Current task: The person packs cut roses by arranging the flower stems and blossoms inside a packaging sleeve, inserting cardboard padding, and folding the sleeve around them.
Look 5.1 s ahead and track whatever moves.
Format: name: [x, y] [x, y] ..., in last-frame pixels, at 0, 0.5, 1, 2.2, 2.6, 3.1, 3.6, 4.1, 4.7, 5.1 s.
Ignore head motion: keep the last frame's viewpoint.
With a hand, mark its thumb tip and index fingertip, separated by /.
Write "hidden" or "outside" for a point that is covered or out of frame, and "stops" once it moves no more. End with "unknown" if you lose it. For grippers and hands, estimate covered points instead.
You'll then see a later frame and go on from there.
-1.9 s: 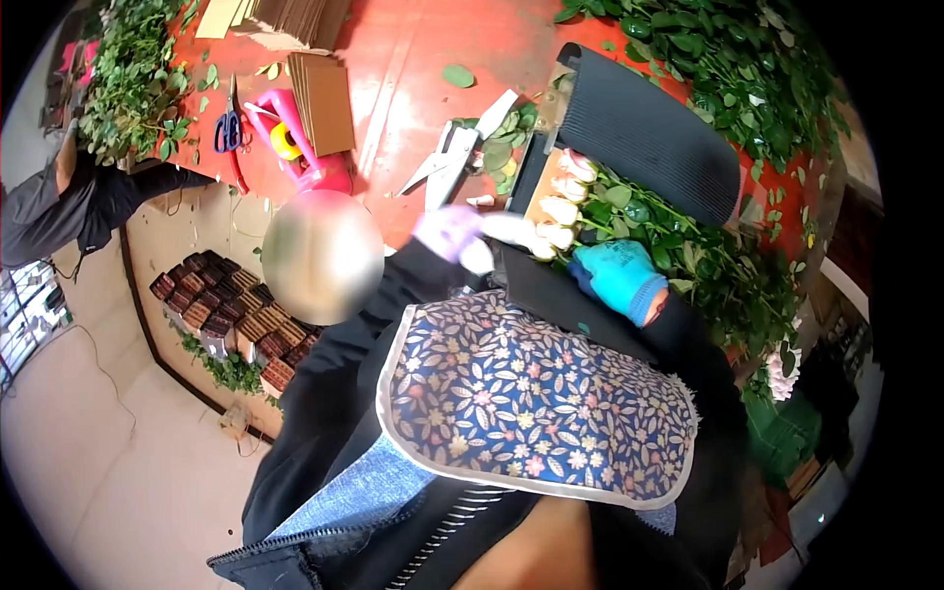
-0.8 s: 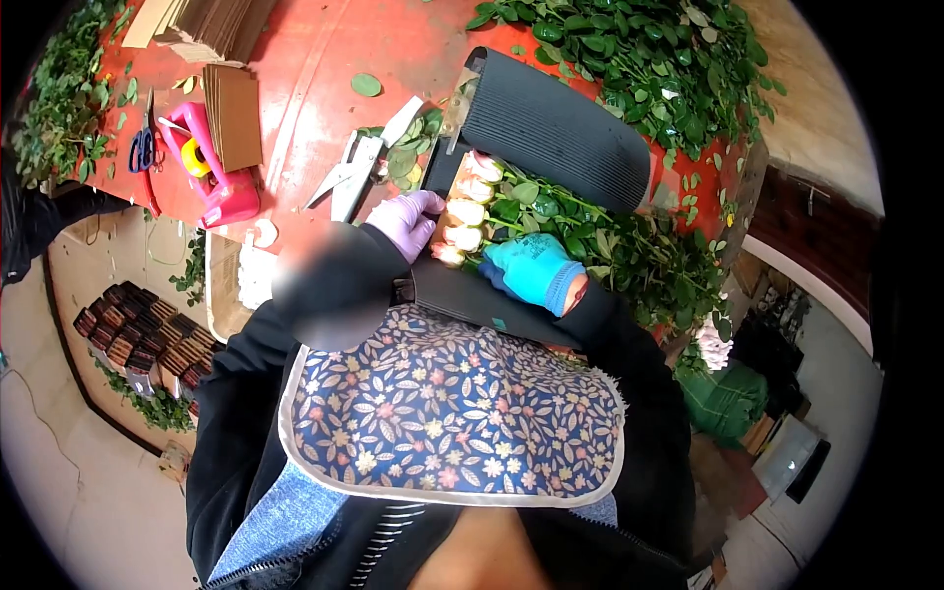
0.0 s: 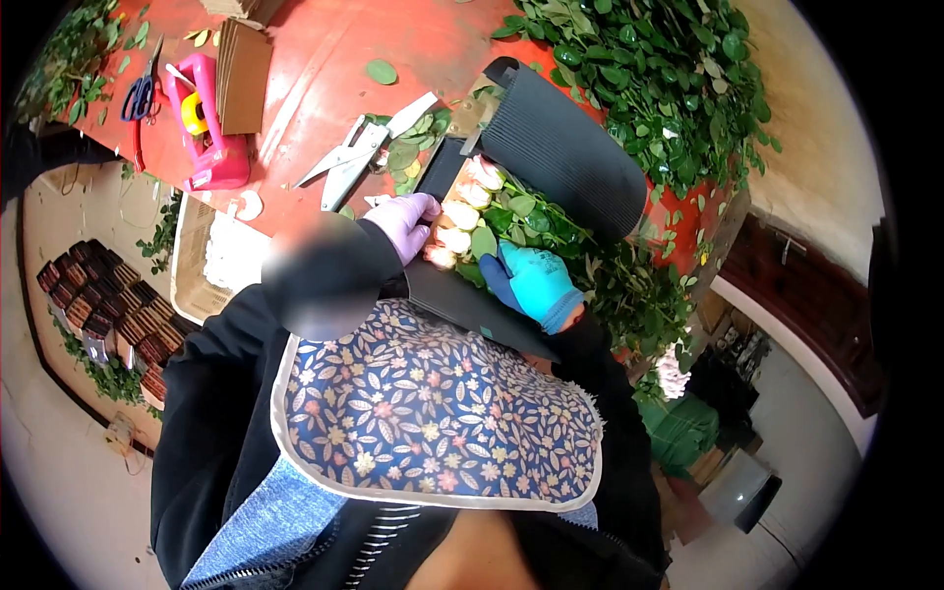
left hand: [422, 229]/[432, 212] [415, 222]/[451, 191] [447, 240]/[462, 224] [421, 247]/[444, 247] [439, 249]/[463, 237] [459, 246]/[472, 238] [446, 242]/[463, 235] [445, 246]/[462, 238] [437, 241]/[454, 233] [439, 241]/[457, 235]
right hand: [487, 261]/[500, 260] [486, 263]/[499, 260] [478, 275]/[489, 271] [482, 266]/[485, 260] [474, 262]/[479, 254] [491, 249]/[492, 244] [488, 247]/[510, 239] [483, 244]/[504, 223] [492, 236]/[500, 231] [494, 218]/[497, 211]

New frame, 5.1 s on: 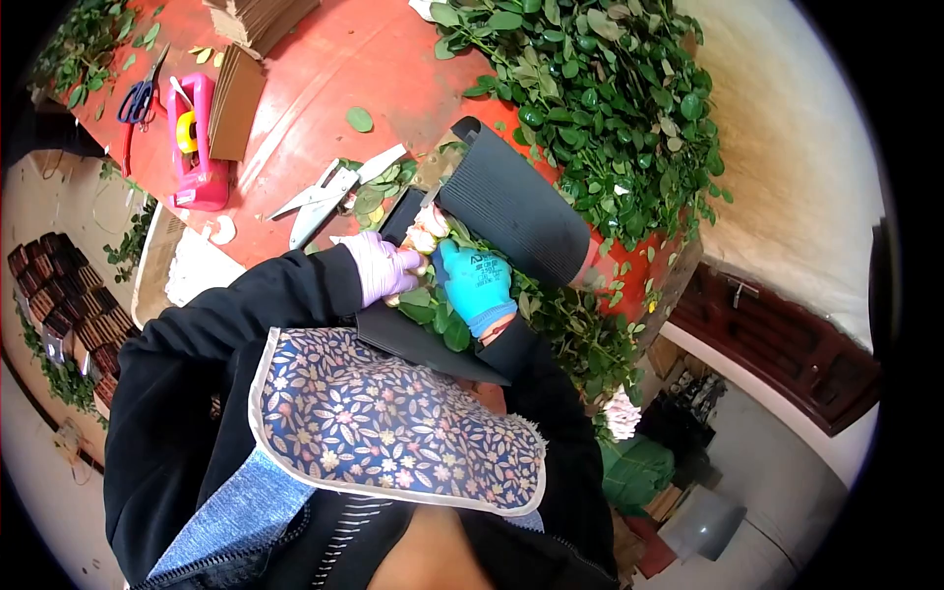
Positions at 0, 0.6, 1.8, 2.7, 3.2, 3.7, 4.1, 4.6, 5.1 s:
bunch of peach roses: [479, 288] [481, 286] [517, 317] [583, 325] stops
black corrugated packaging sleeve: [475, 254] [475, 254] [557, 271] [469, 244] [463, 255] [474, 256] [475, 258] [473, 262] [460, 264]
brown cardboard padding piece: hidden hidden hidden hidden [250, 92] [430, 252] [426, 242] [423, 252] [423, 256]
left hand: [396, 282]/[412, 278] [402, 280]/[423, 263] [412, 260]/[436, 243] [340, 204]/[354, 191] [229, 102]/[220, 79] [418, 252]/[418, 248] [406, 267]/[394, 251] [400, 277]/[390, 245] [395, 267]/[420, 216]
right hand: [447, 264]/[450, 258] [452, 260]/[460, 245] [565, 241]/[599, 217] [442, 268]/[453, 241] [433, 284]/[452, 240] [446, 287]/[451, 260] [430, 277]/[430, 227] [425, 284]/[439, 229] [426, 286]/[442, 230]

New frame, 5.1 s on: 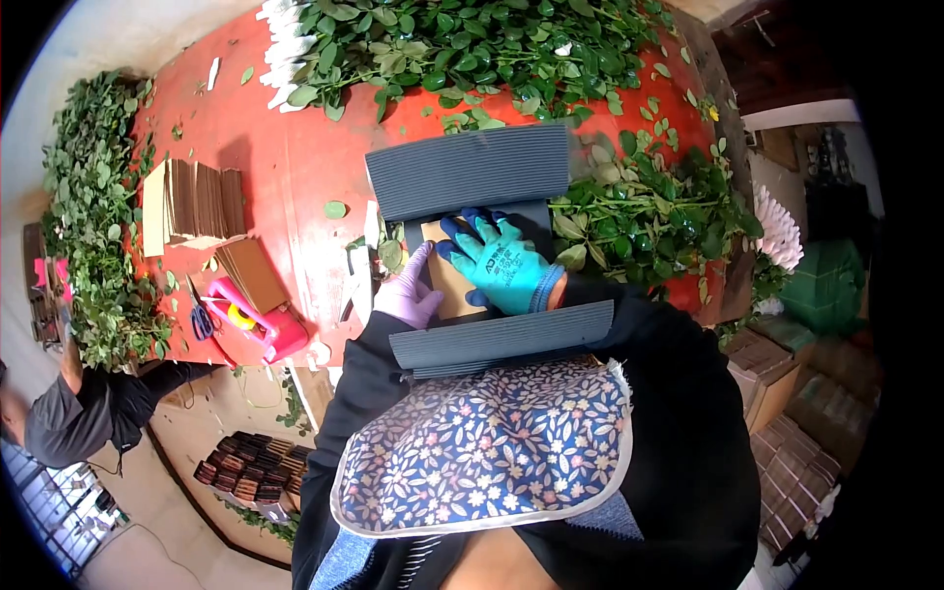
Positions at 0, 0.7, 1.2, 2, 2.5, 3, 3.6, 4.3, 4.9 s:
black corrugated packaging sleeve: [484, 254] [489, 257] [481, 241] [487, 232] stops
brown cardboard padding piece: [450, 273] [453, 255] [454, 254] [455, 266] stops
bunch of white-netted roses: hidden hidden hidden hidden hidden outside outside outside [405, 24]
left hand: [438, 298]/[424, 244] [446, 288]/[417, 231] [444, 286]/[416, 227] [412, 285]/[401, 244] [456, 288]/[445, 243] [460, 292]/[445, 251] stops
right hand: [474, 292]/[444, 242] [500, 335]/[487, 302] [511, 254]/[504, 241] [484, 293]/[457, 250] [488, 297]/[467, 258] outside outside outside [403, 30]/[407, 21]

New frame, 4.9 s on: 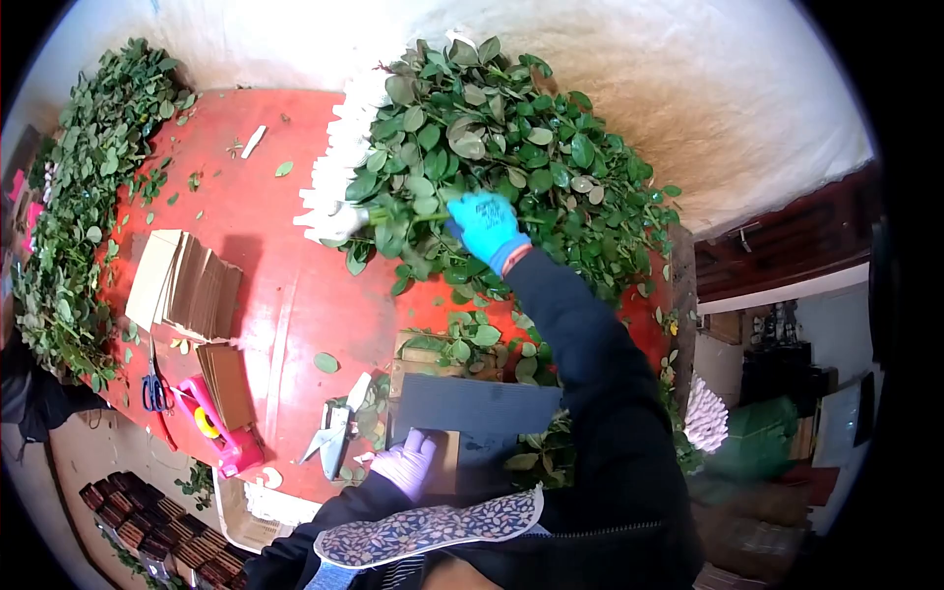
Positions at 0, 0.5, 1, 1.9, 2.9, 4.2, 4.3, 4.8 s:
bunch of white-netted roses: [457, 217] [469, 297] [459, 208] [813, 262] [814, 370] [591, 334] [590, 335] [627, 322]
single white-netted rose: hidden hidden hidden [604, 237] [612, 268] [576, 300] [575, 301] [601, 278]
right hand: [453, 222]/[460, 215] [462, 300]/[453, 272] [451, 213]/[457, 195] [838, 276]/[825, 230] [862, 367]/[863, 333] [597, 332]/[597, 329] [596, 335]/[596, 328] [639, 335]/[646, 324]

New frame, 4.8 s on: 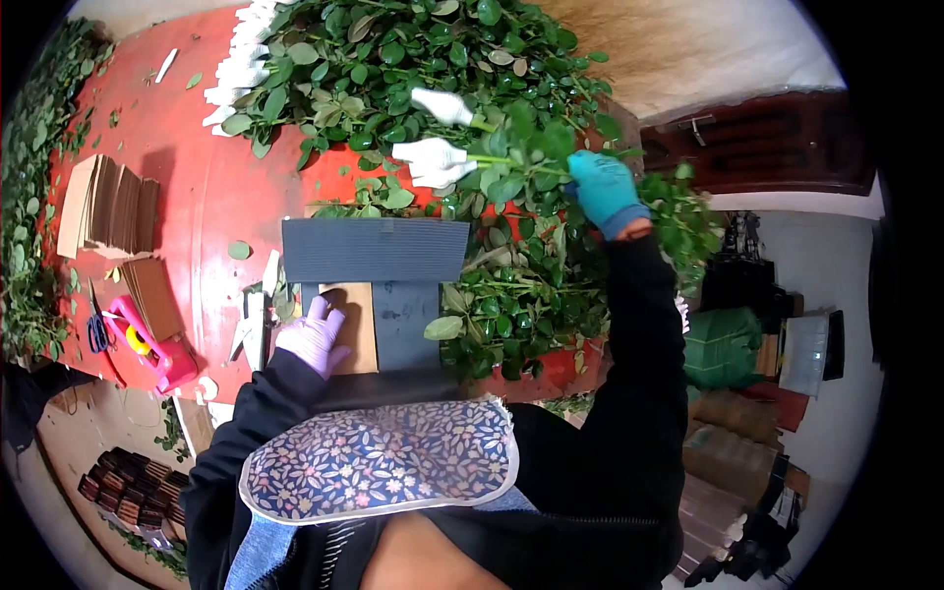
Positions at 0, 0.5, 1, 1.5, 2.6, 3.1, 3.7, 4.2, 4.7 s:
bunch of white-netted roses: [549, 170] [447, 356] [442, 329] [441, 334] [424, 341] [427, 337] [422, 337] [436, 347] [440, 350]
single white-netted rose: [524, 136] [508, 179] stops
left hand: [343, 349]/[338, 316] [325, 327]/[337, 311] [316, 329]/[337, 310] [303, 345]/[301, 323] [343, 374]/[360, 352] [337, 381]/[359, 349] [333, 380]/[353, 349] stops
right hand: [565, 184]/[572, 171] [463, 349]/[460, 359] [452, 343]/[448, 350] [466, 321]/[456, 329] [469, 326]/[458, 322] [492, 319]/[472, 305] [469, 319]/[450, 304] [463, 328]/[446, 315] [541, 185]/[538, 167]

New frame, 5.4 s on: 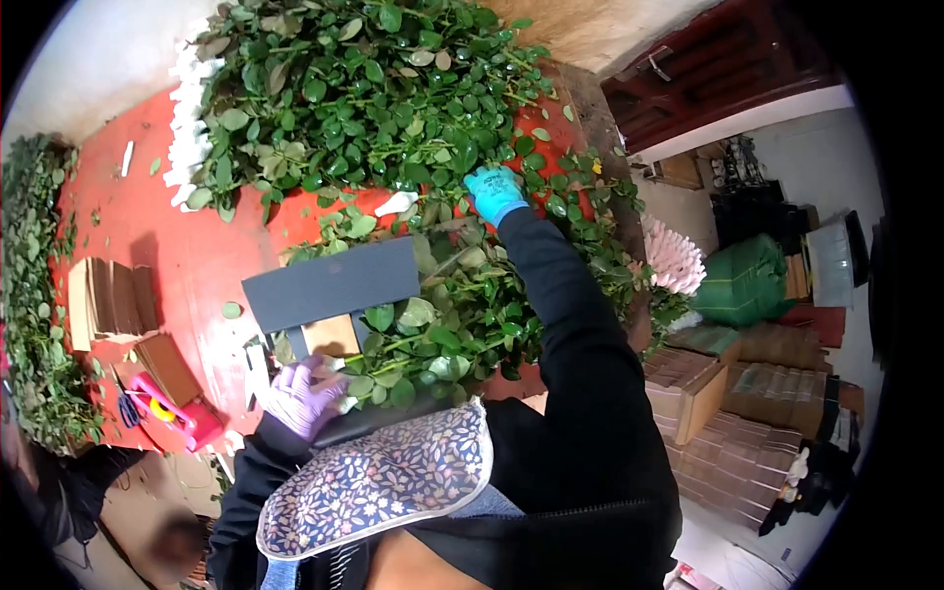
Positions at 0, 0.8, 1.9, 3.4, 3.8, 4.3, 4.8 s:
single white-netted rose: [475, 192] [363, 215] [348, 334] [411, 323] stops
single white-netted rose: hidden hidden hidden [291, 111] [308, 159] [240, 175] [250, 171]
single white-netted rose: hidden hidden hidden hidden [298, 179] [226, 194] [207, 277]
left hand: [329, 408]/[343, 378] [336, 412]/[345, 387] [348, 399]/[353, 388] [344, 401]/[339, 373] [339, 406]/[345, 383] stops
right hand: [477, 193]/[472, 182] [349, 207]/[337, 204] [378, 332]/[344, 320] [296, 118]/[304, 105] [321, 156]/[322, 153] [286, 183]/[278, 159] [313, 194]/[288, 163]

